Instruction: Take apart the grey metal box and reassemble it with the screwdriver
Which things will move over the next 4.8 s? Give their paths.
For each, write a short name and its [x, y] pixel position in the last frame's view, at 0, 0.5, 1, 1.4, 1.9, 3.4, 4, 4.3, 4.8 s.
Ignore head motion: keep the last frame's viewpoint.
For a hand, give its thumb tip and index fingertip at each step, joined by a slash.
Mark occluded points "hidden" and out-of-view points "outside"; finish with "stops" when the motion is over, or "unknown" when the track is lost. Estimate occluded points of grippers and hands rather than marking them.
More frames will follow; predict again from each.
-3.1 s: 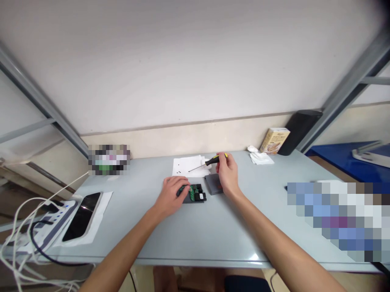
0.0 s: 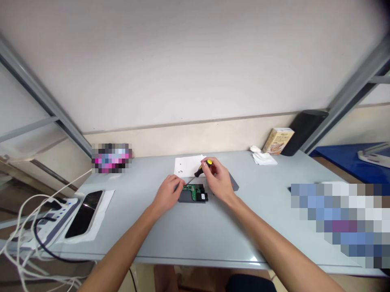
black and yellow screwdriver: [199, 172] [195, 174] [194, 172] [193, 171] [193, 172] [183, 169] [187, 168] stops
right hand: [203, 163]/[202, 165] [197, 170]/[191, 162] [197, 171]/[192, 159] [199, 169]/[192, 159] [198, 170]/[191, 160] [180, 170]/[179, 163] [182, 166]/[182, 159] stops

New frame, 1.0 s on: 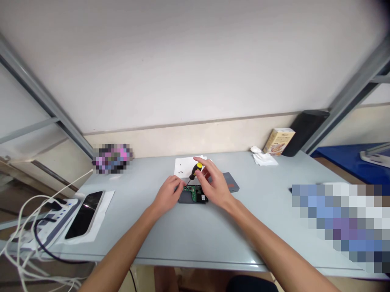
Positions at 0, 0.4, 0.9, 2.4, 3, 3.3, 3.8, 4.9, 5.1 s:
black and yellow screwdriver: [194, 173] [193, 172] [193, 173] [183, 170] [187, 168] [186, 168] [188, 168] [191, 171] [191, 170]
right hand: [197, 171]/[192, 160] [199, 170]/[192, 160] [198, 170]/[191, 161] [180, 171]/[178, 163] [182, 166]/[182, 159] [182, 167]/[182, 159] [184, 165]/[184, 157] [182, 163]/[185, 164] [193, 155]/[184, 162]

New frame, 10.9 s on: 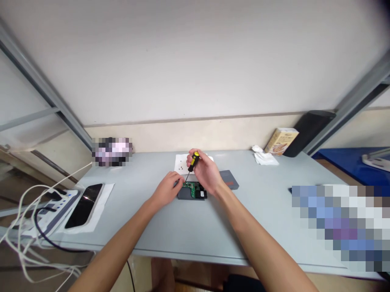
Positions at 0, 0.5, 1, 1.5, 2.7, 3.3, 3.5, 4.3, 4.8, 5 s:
black and yellow screwdriver: [191, 167] [192, 169] [191, 168] [193, 169] [194, 170] [192, 168] [194, 168] [218, 161] [228, 179] [229, 178]
left hand: [183, 179]/[184, 185] [183, 179]/[184, 185] [182, 180]/[184, 185] [182, 179]/[184, 185] [183, 179]/[184, 185] [183, 179]/[184, 185] [183, 179]/[185, 185] [182, 179]/[184, 185] [183, 204]/[189, 179] [183, 202]/[188, 180]
right hand: [197, 149]/[192, 153] [192, 153]/[196, 155] [196, 150]/[192, 155] [198, 149]/[195, 156] [192, 151]/[196, 161] [193, 152]/[196, 157] [198, 148]/[195, 155] [214, 146]/[218, 152] [232, 189]/[219, 180] [232, 186]/[220, 180]

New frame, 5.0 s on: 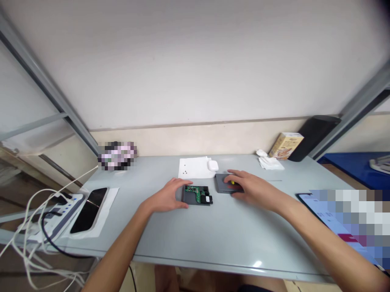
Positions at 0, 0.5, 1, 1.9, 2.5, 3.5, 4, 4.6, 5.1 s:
black and yellow screwdriver: [235, 183] [232, 191] [224, 196] [230, 164] [218, 167] [210, 165] [205, 171] stops
metal box base with green circuit board: [196, 195] [196, 196] [193, 194] [201, 196] [200, 188] stops
grey vented metal box cover: [226, 183] [214, 192] [209, 195] [205, 194] [201, 183] stops
left hand: [188, 207]/[193, 184] [190, 207]/[194, 185] [192, 208]/[193, 183] [197, 203]/[198, 186] [190, 178]/[188, 190] [171, 165]/[177, 173] [180, 172]/[185, 170] [185, 174]/[186, 175] [184, 173]/[186, 173]
right hand: [238, 191]/[225, 184] [220, 197]/[214, 191] [216, 206]/[208, 198] [224, 156]/[218, 160] [231, 155]/[225, 164] [219, 162]/[214, 163] [212, 167]/[208, 169] [215, 164]/[210, 167] [216, 164]/[210, 168]

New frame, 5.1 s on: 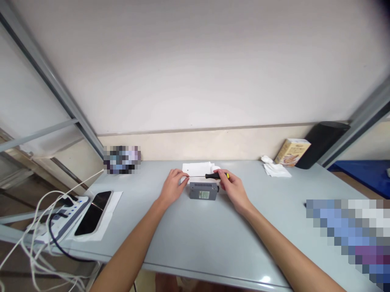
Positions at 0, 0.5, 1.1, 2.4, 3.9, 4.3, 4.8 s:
black and yellow screwdriver: [210, 176] [210, 176] [211, 177] [220, 178] [216, 171] stops
left hand: [187, 178]/[189, 178] [188, 178]/[189, 181] [189, 179]/[191, 180] [194, 185]/[196, 184] [193, 186]/[201, 186] stops
right hand: [219, 170]/[214, 173] [220, 169]/[215, 173] [221, 168]/[216, 174] [231, 165]/[226, 174] [229, 166]/[225, 166] stops

